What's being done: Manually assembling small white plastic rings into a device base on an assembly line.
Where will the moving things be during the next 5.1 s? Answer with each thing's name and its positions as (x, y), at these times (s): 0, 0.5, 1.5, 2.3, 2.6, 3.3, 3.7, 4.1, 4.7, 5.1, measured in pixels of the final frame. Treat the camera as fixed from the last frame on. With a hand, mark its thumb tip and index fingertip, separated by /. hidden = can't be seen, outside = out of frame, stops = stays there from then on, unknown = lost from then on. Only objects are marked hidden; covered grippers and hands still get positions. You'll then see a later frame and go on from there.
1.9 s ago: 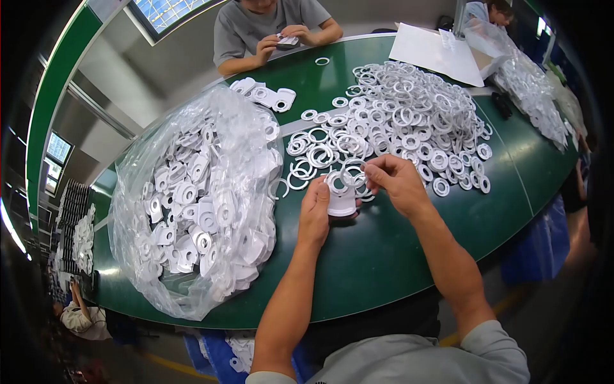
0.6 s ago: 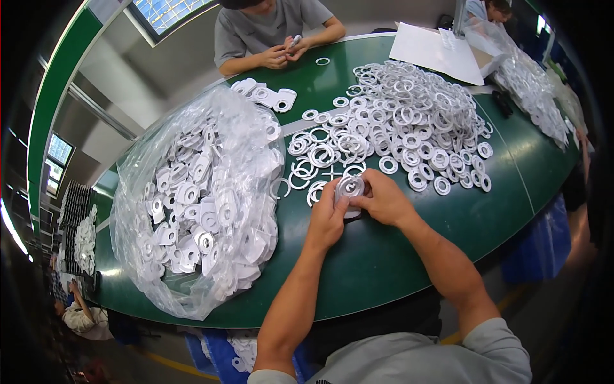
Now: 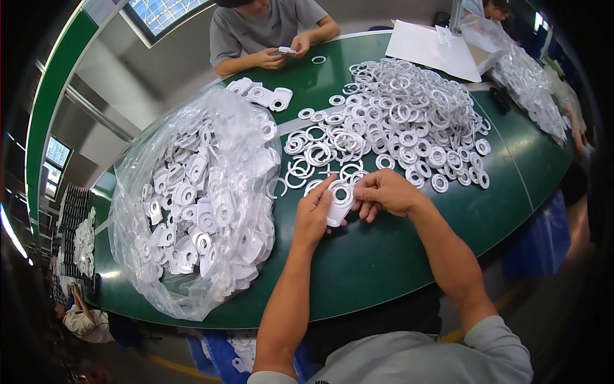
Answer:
white plastic base: (339, 204) (331, 189) (332, 191) (325, 190) (322, 198) (327, 208) (325, 206) (326, 203) (334, 216) (334, 217)
left hand: (330, 190)/(335, 176) (336, 192)/(325, 175) (336, 196)/(327, 179) (337, 198)/(324, 181) (329, 197)/(321, 184) (335, 203)/(335, 203) (330, 200)/(331, 201) (330, 199)/(330, 199) (336, 210)/(334, 210) (336, 211)/(334, 211)
right hand: (356, 192)/(355, 199) (352, 189)/(352, 193) (356, 194)/(357, 186) (350, 195)/(344, 179) (347, 197)/(335, 177) (341, 197)/(349, 199) (344, 194)/(351, 195) (345, 194)/(353, 194) (348, 208)/(356, 209) (348, 209)/(357, 210)

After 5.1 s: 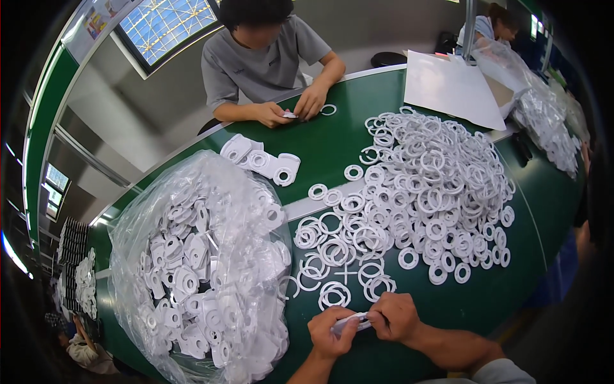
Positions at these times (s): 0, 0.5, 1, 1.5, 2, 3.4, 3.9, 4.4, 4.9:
white plastic base: (351, 323) (351, 322) (352, 320) (299, 382) hidden hidden hidden hidden hidden
white cross-shaped plastic scrap: (345, 273) (345, 273) (345, 273) (345, 273) (345, 273) hidden outside hidden hidden
white plastic base: hidden hidden hidden hidden hidden (321, 273) (331, 263) (323, 277) (314, 290)
left hand: (353, 316)/(351, 315) (354, 317)/(352, 314) (355, 314)/(353, 311) (282, 379)/(284, 375) (191, 365)/(186, 362) (316, 276)/(301, 263) (328, 265)/(313, 255) (318, 289)/(305, 274) (307, 286)/(303, 273)
right hand: (366, 314)/(375, 314) (365, 314)/(375, 314) (368, 310)/(376, 311) (383, 291)/(383, 292) (385, 285)/(387, 288) (353, 245)/(355, 241) outside/(307, 364) (281, 373)/(281, 369) (414, 254)/(416, 246)

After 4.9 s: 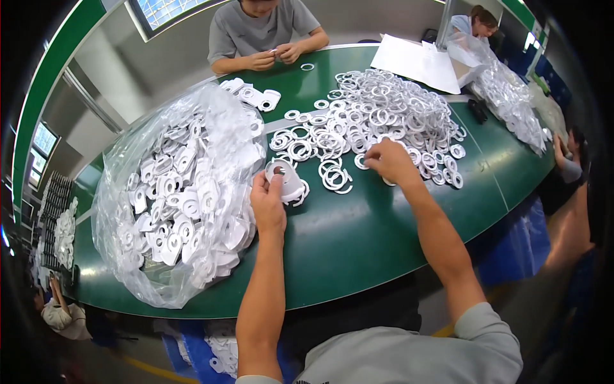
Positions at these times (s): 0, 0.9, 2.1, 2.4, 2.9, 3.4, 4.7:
white plastic base: (285, 181) (298, 180) (302, 180) (303, 179) (302, 181) (313, 186) (327, 193)
wide white plastic ring: (364, 161) (296, 170) (299, 171) (299, 170) (299, 171) (310, 175) (328, 183)
white split ring: hidden hidden hidden hidden (355, 144) (333, 183) (332, 182)
left hand: (279, 175)/(276, 166) (293, 170)/(299, 169) (291, 170)/(300, 172) (292, 169)/(300, 171) (293, 172)/(301, 172) (302, 175)/(312, 176) (315, 178)/(328, 175)
right hand: (370, 162)/(372, 157) (349, 169)/(347, 163) (354, 155)/(357, 155) (356, 155)/(354, 148) (355, 155)/(358, 140) (333, 178)/(333, 182) (340, 173)/(337, 174)

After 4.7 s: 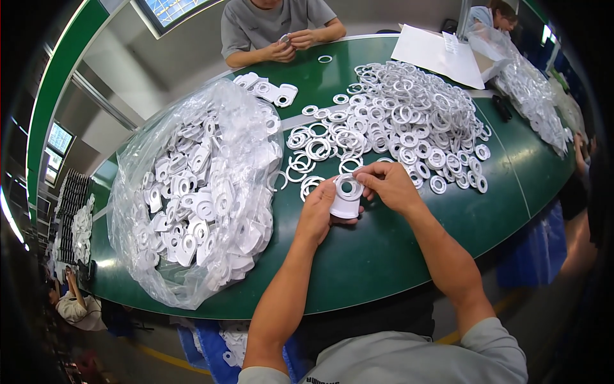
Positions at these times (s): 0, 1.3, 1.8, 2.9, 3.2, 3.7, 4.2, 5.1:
white plastic base: (345, 198) (349, 192) (339, 193) (331, 186) (328, 195) (337, 206) (248, 313) hidden
wide white plastic ring: (346, 187) (352, 187) (341, 183) (339, 183) (338, 187) (299, 250) (256, 312) hidden
left hand: (333, 182)/(347, 178) (345, 198)/(345, 170) (336, 191)/(332, 166) (338, 194)/(329, 174) (337, 195)/(333, 184) (343, 200)/(344, 201) (246, 302)/(249, 292) (150, 212)/(149, 203)
right hand: (359, 177)/(357, 177) (349, 202)/(357, 189) (354, 191)/(351, 183) (355, 188)/(350, 182) (349, 193)/(344, 172) (350, 192)/(355, 193) (378, 153)/(376, 165) (390, 142)/(390, 151)

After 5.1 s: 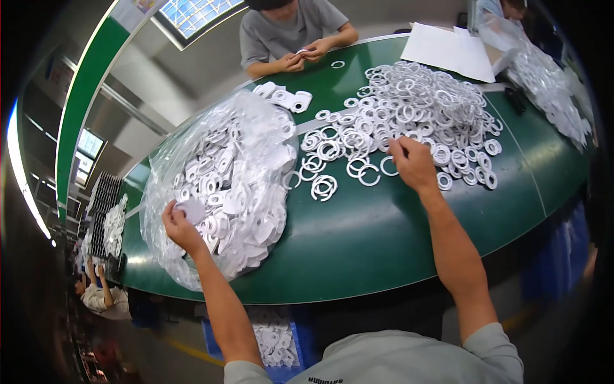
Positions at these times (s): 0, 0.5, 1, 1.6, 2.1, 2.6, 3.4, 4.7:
white plastic base: (189, 211) (334, 193) (336, 191) (351, 197) (327, 185) (338, 192) (353, 194) (350, 194)
wide white plastic ring: hidden hidden (386, 153) (347, 185) (323, 176) (336, 182) (353, 184) (351, 185)
white split ring: (369, 175) (369, 175) (369, 175) (367, 174) (365, 173) (356, 183) stops
left hand: (177, 209)/(177, 201) (337, 187)/(322, 168) (334, 184)/(332, 178) (342, 184)/(348, 182) (314, 175)/(323, 174) (328, 180)/(336, 181) (335, 179)/(354, 181) (342, 187)/(344, 170)
right hand: (392, 142)/(394, 151) (405, 150)/(409, 148) (388, 151)/(391, 140) (354, 182)/(359, 175) (365, 183)/(370, 179) (357, 189)/(358, 191) (367, 175)/(370, 179) (357, 194)/(361, 187)

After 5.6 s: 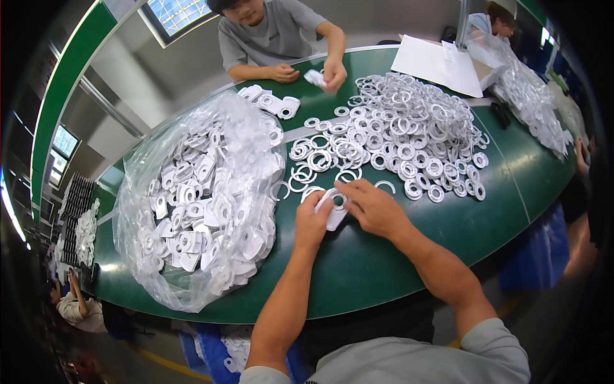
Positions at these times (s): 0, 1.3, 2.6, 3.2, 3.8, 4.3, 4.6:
white plastic base with ring: hidden (312, 141) (343, 178) (343, 184) (333, 177) (312, 234) (249, 348)
left hand: (333, 199)/(334, 195) (233, 355)/(235, 355) (350, 184)/(337, 174) (355, 192)/(335, 181) (328, 183)/(337, 177) (303, 242)/(303, 224) (243, 351)/(235, 334)
right hand: (348, 205)/(341, 186) (315, 148)/(306, 159) (369, 183)/(366, 184) (362, 189)/(364, 193) (368, 177)/(359, 177) (366, 180)/(358, 184) (364, 180)/(356, 183)

